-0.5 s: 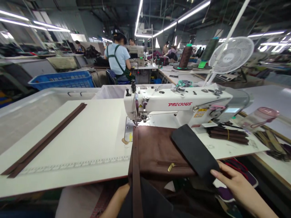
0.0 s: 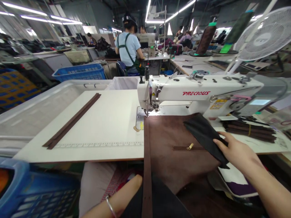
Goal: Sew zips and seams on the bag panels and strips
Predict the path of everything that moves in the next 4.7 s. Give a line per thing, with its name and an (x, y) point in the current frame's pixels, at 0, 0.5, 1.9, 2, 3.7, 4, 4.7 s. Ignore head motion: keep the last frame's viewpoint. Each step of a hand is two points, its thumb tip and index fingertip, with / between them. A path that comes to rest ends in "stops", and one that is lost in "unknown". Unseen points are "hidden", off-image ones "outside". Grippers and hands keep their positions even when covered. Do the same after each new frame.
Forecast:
brown leather bag panel with black flaps and zips: (175, 154) (175, 154) (171, 140) (170, 138) (173, 134) (175, 133) (153, 151)
long brown leather strip: (147, 165) (147, 169) (148, 152) (148, 150) (145, 136) (145, 135) (146, 132)
left hand: (160, 200)/(154, 211) (153, 183)/(152, 177) (146, 147)/(151, 141) (146, 144)/(151, 138) unknown
right hand: (219, 139)/(219, 131) (172, 185)/(155, 177) (164, 172)/(156, 165) (165, 167)/(156, 162) (159, 145)/(151, 138) (159, 144)/(151, 138) (154, 145)/(151, 143)

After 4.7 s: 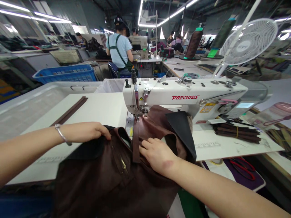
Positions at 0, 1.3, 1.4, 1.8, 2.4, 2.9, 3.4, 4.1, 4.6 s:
brown leather bag panel with black flaps and zips: (143, 160) (140, 161) (141, 159) (138, 156) (136, 151) (134, 150) (133, 152) (133, 153) (134, 156)
long brown leather strip: (136, 139) (135, 143) (136, 144) (137, 137) (139, 133) stops
right hand: (144, 154)/(141, 151) (144, 151)/(138, 150) (146, 152)/(138, 147) (143, 144)/(142, 145) (142, 139)/(140, 142) (140, 139)/(140, 142) (140, 139)/(140, 143) (140, 139)/(140, 144) (141, 145)/(140, 145)

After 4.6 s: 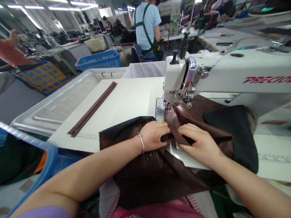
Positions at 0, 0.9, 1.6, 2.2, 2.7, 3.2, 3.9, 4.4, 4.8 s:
brown leather bag panel with black flaps and zips: (168, 150) (170, 148) (172, 146) (174, 146) (168, 139) (170, 135) (163, 137) (159, 134) (161, 138)
long brown leather strip: (173, 126) (170, 126) (170, 123) (169, 133) (168, 126) (167, 117) (170, 118) (168, 115) (168, 123)
left hand: (170, 139)/(169, 137) (171, 138)/(167, 139) (172, 132)/(164, 140) (168, 142)/(170, 139) (167, 131)/(169, 128) (173, 140)/(169, 134) (165, 124)/(166, 122) (162, 117)/(166, 112) (168, 130)/(171, 124)
right hand: (177, 140)/(177, 140) (179, 159)/(170, 151) (180, 159)/(170, 152) (180, 153)/(171, 143) (178, 138)/(170, 132) (175, 134)/(170, 126) (175, 132)/(170, 128) (177, 127)/(172, 123) (175, 130)/(175, 129)

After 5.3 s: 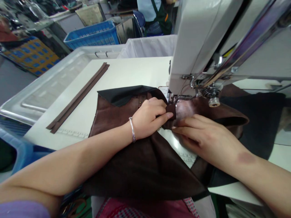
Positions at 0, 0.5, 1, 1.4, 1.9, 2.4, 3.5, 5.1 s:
brown leather bag panel with black flaps and zips: (157, 139) (155, 137) (157, 140) (156, 141) (155, 133) (156, 130) (157, 130) (172, 148)
long brown leather strip: (171, 113) (172, 113) (173, 118) (171, 120) (174, 117) (174, 114) (173, 114) (176, 113)
left hand: (173, 115)/(162, 123) (174, 116)/(164, 123) (172, 125)/(169, 125) (169, 127)/(172, 127) (169, 118)/(172, 119) (169, 114)/(172, 114) (168, 115)/(172, 115) (165, 118)/(171, 108)
right hand: (180, 135)/(174, 132) (181, 137)/(171, 132) (185, 134)/(176, 129) (183, 134)/(174, 126) (182, 128)/(174, 119) (181, 124)/(174, 114) (182, 124)/(175, 116) (189, 113)/(182, 112)

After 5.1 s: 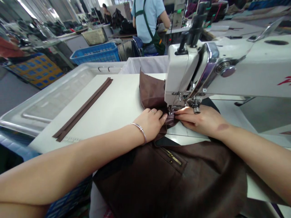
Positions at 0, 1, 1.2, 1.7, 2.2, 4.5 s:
brown leather bag panel with black flaps and zips: (170, 151) (167, 148) (167, 148) (167, 146) (169, 146) (200, 153)
long brown leather strip: (172, 120) (172, 118) (172, 118) (172, 117) (171, 117) (177, 158)
left hand: (163, 124)/(168, 116) (163, 124)/(170, 118) (163, 123)/(170, 117) (163, 122)/(169, 117) (163, 119)/(169, 116) (188, 129)/(193, 121)
right hand: (182, 120)/(177, 119) (181, 121)/(175, 118) (181, 119)/(175, 117) (181, 117)/(174, 115) (182, 117)/(175, 116) (217, 167)/(198, 150)

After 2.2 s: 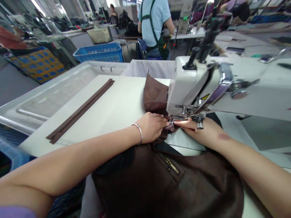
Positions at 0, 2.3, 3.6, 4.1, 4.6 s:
brown leather bag panel with black flaps and zips: (168, 157) (201, 170) (186, 151) (183, 146) (182, 140)
long brown leather strip: (172, 127) (176, 173) (170, 164) (170, 159) (170, 151)
left hand: (164, 128)/(170, 125) (189, 141)/(194, 132) (166, 154)/(173, 145) (169, 146)/(174, 137) (131, 204)/(151, 160)
right hand: (183, 128)/(176, 125) (220, 191)/(201, 169) (180, 179)/(172, 158) (178, 166)/(172, 147) (178, 157)/(173, 141)

